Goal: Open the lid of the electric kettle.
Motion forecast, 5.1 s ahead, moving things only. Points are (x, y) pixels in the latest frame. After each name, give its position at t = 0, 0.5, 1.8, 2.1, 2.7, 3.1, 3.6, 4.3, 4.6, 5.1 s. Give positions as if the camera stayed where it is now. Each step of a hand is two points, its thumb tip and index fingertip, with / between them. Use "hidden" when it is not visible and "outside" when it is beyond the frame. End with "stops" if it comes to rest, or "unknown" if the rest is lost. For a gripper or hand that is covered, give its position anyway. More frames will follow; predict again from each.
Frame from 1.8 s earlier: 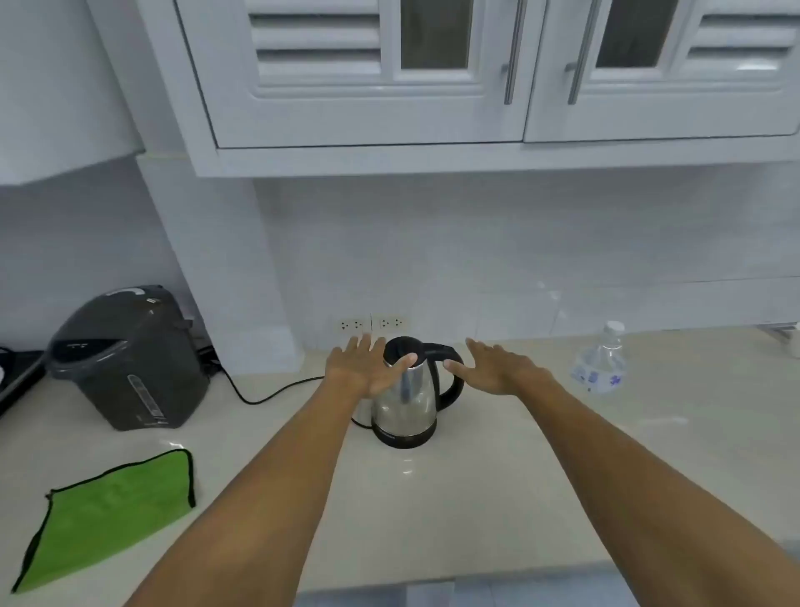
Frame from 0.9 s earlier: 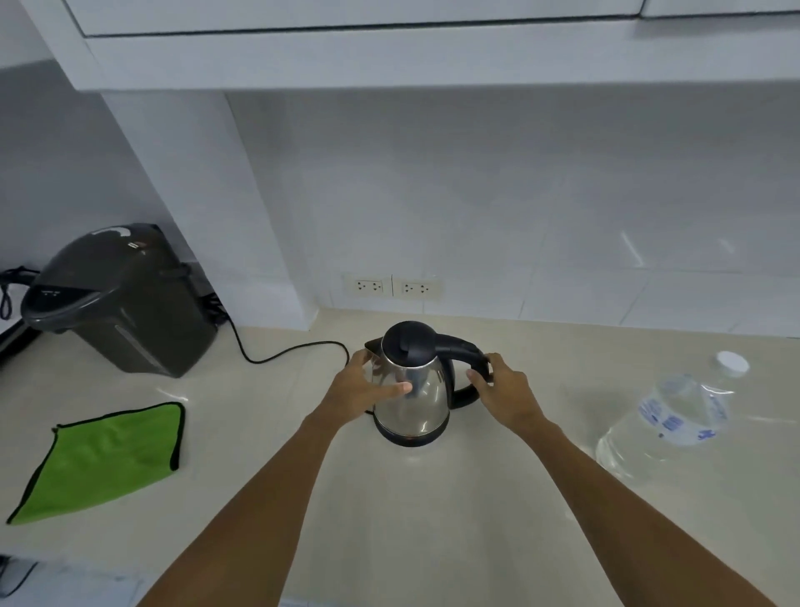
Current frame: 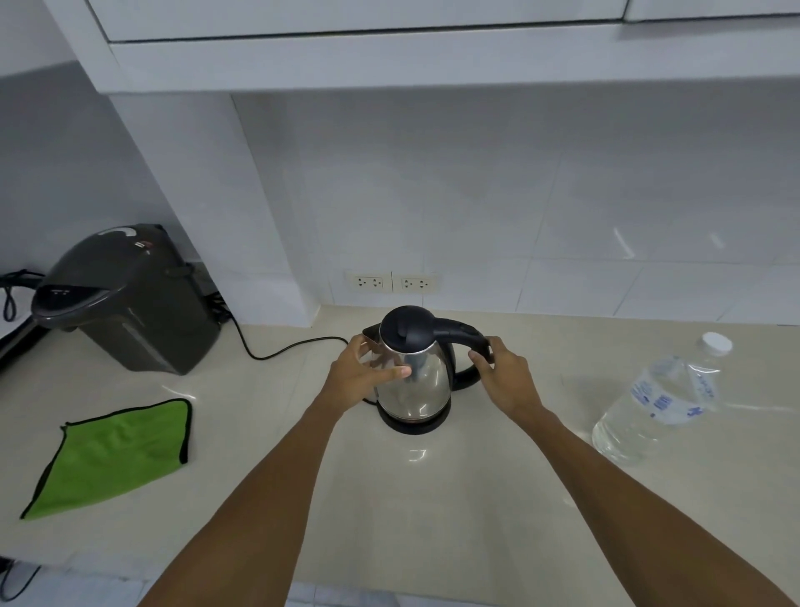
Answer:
steel electric kettle with black lid and handle: (414, 368) (411, 405) (401, 474) (401, 474) (402, 471) (393, 485) (391, 486) (396, 479) (397, 478) (404, 477)
left hand: (410, 370)/(385, 341) (402, 417)/(379, 380) (392, 496)/(363, 442) (389, 498)/(363, 446) (389, 499)/(361, 447) (390, 500)/(357, 444) (388, 501)/(358, 450) (388, 503)/(357, 446) (382, 512)/(357, 447) (385, 511)/(360, 454)
right hand: (475, 351)/(480, 346) (479, 398)/(487, 394) (472, 472)/(480, 462) (472, 474)/(481, 462) (475, 479)/(494, 441) (385, 429)/(411, 405) (382, 433)/(402, 416) (395, 426)/(406, 418) (409, 419)/(408, 431) (457, 424)/(438, 412)

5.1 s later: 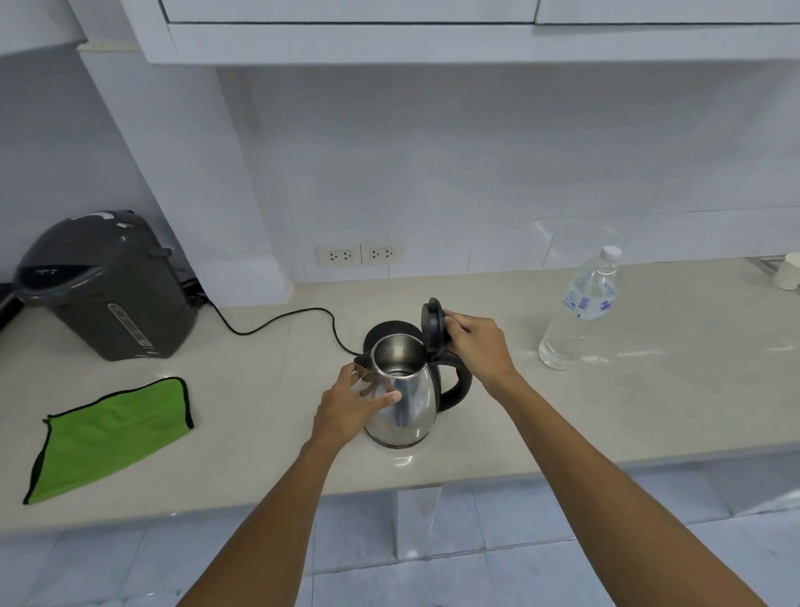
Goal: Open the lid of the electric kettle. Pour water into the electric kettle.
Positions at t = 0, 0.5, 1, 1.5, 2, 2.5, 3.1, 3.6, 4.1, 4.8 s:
clear plastic water bottle: (580, 310) (580, 310) (580, 310) (580, 310) (580, 310) (580, 310) (585, 307) (590, 325) (546, 413) (370, 453)
white bottle cap: (610, 253) (610, 253) (610, 253) (610, 253) (610, 253) (610, 253) (613, 252) (627, 268) (560, 298) (417, 362)
left hand: (403, 394)/(370, 371) (401, 395)/(371, 372) (400, 398)/(371, 376) (407, 392)/(363, 349) (555, 387)/(499, 325) (629, 337)/(574, 300) (616, 320)/(565, 297) (609, 346)/(583, 308) (566, 437)/(550, 395) (395, 478)/(383, 412)
right hand: (450, 319)/(433, 317) (465, 336)/(454, 341) (471, 346)/(463, 343) (511, 357)/(509, 356) (605, 365)/(610, 357) (642, 295)/(644, 291) (603, 249)/(626, 252) (618, 268)/(646, 269) (578, 326)/(606, 339) (417, 368)/(410, 361)

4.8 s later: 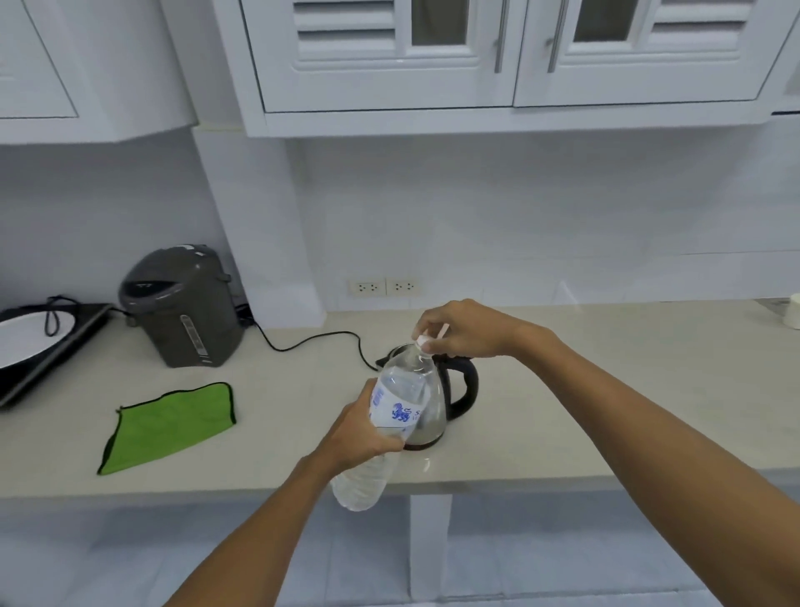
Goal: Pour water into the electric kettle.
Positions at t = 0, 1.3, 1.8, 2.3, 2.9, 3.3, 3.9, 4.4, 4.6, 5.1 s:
clear plastic water bottle: (385, 426) (317, 409) (317, 407) (318, 405) (319, 404) (320, 402) (316, 402) (319, 401) (321, 401) (347, 410)
white bottle cap: (424, 343) (457, 334) (455, 341) (454, 342) (452, 342) (453, 343) (447, 345) (449, 348) (450, 350) (432, 327)
left hand: (405, 445)/(396, 392) (338, 415)/(343, 379) (335, 414)/(340, 376) (337, 415)/(341, 375) (339, 416)/(344, 377) (340, 414)/(343, 375) (337, 414)/(341, 375) (339, 411)/(345, 372) (346, 409)/(349, 371) (371, 408)/(369, 368)
right hand: (422, 344)/(418, 342) (458, 339)/(449, 330) (455, 346)/(445, 337) (456, 343)/(446, 341) (454, 344)/(443, 343) (454, 345)/(443, 345) (447, 346)/(439, 344) (449, 350)/(444, 346) (448, 353)/(445, 345) (432, 331)/(430, 322)

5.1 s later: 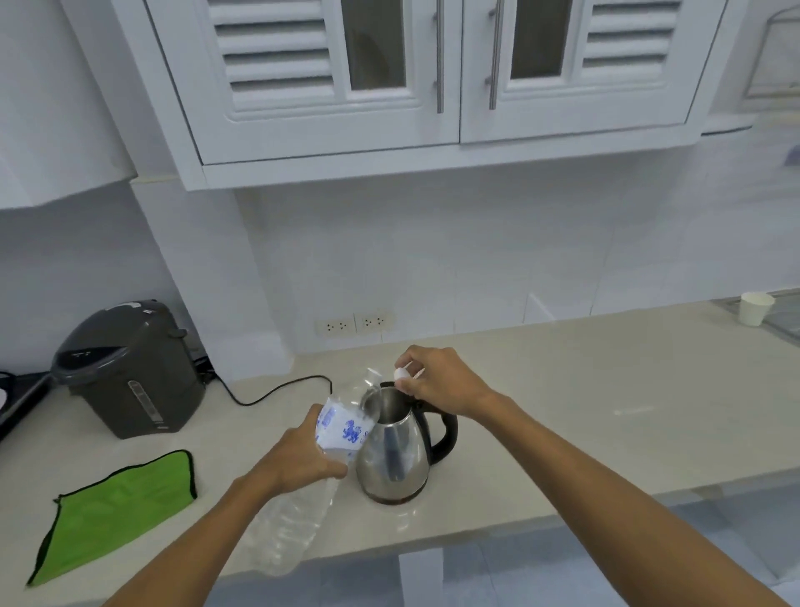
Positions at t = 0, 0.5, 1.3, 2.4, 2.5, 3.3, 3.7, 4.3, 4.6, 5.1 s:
clear plastic water bottle: (318, 476) (338, 468) (339, 464) (394, 481) (415, 480) (565, 354) (560, 339) (557, 343) stops
white bottle cap: (401, 375) (381, 367) (378, 359) hidden hidden (575, 302) (568, 293) stops
left hand: (343, 473)/(338, 425) (363, 477)/(352, 422) (364, 472)/(351, 414) (422, 490)/(401, 428) (441, 485)/(424, 426) (595, 371)/(547, 335) (587, 347)/(543, 323) (580, 354)/(550, 322) (582, 353)/(549, 333) (593, 385)/(546, 346)
right hand: (401, 380)/(399, 370) (394, 376)/(378, 364) (368, 354)/(397, 358) (437, 368)/(453, 391) (440, 365)/(463, 388) (564, 340)/(571, 313) (560, 324)/(567, 301) (555, 334)/(571, 315) (563, 348)/(582, 323) (570, 367)/(594, 334)

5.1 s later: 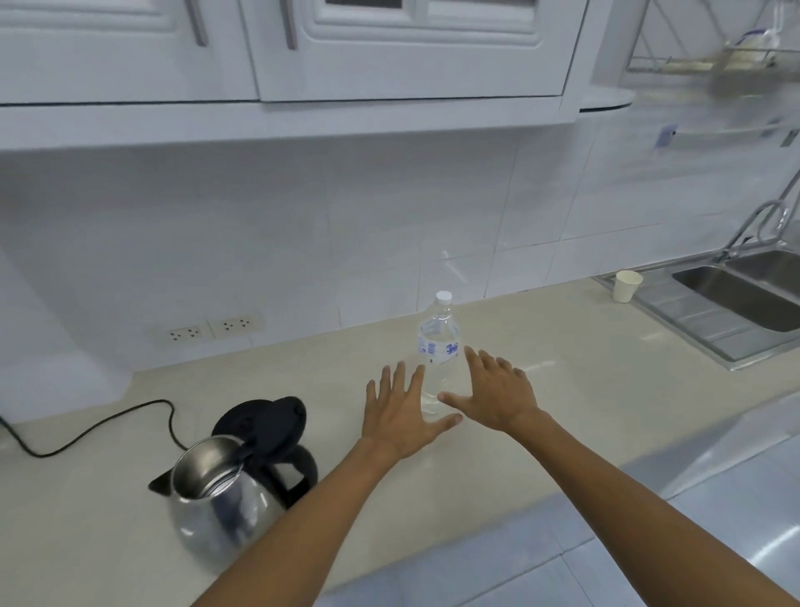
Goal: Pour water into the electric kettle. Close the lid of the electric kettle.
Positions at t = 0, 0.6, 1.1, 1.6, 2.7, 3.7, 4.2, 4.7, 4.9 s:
steel electric kettle with black lid and handle: (228, 498) (228, 498) (228, 498) (230, 504) (235, 506) (242, 498) (243, 469) (242, 390) (241, 394)
left hand: (461, 413)/(418, 362) (358, 543)/(312, 454) (216, 528)/(182, 456) (217, 508)/(178, 465) (211, 516)/(168, 465) (209, 525)/(174, 487) (213, 482)/(184, 450) (222, 386)/(193, 365) (222, 388)/(194, 370)
right hand: (438, 392)/(469, 345) (314, 477)/(364, 400) (251, 473)/(290, 399) (215, 472)/(211, 401) (188, 522)/(155, 447) (277, 484)/(295, 449) (293, 436)/(300, 418) (288, 354)/(294, 343) (284, 356)/(291, 345)

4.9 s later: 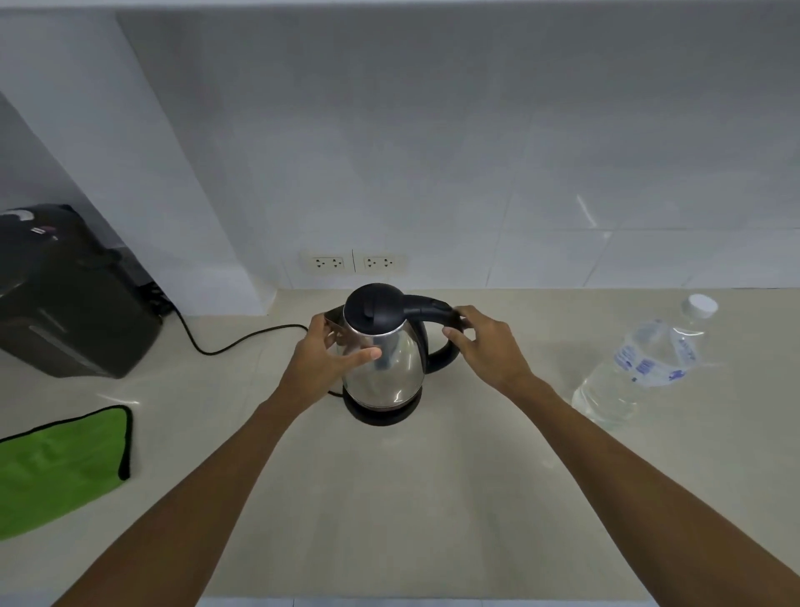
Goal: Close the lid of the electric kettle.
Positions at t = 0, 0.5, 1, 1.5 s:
right hand: (447, 329)/(453, 315) (444, 341)/(450, 329) (451, 308)/(444, 327) (446, 312)/(445, 331)

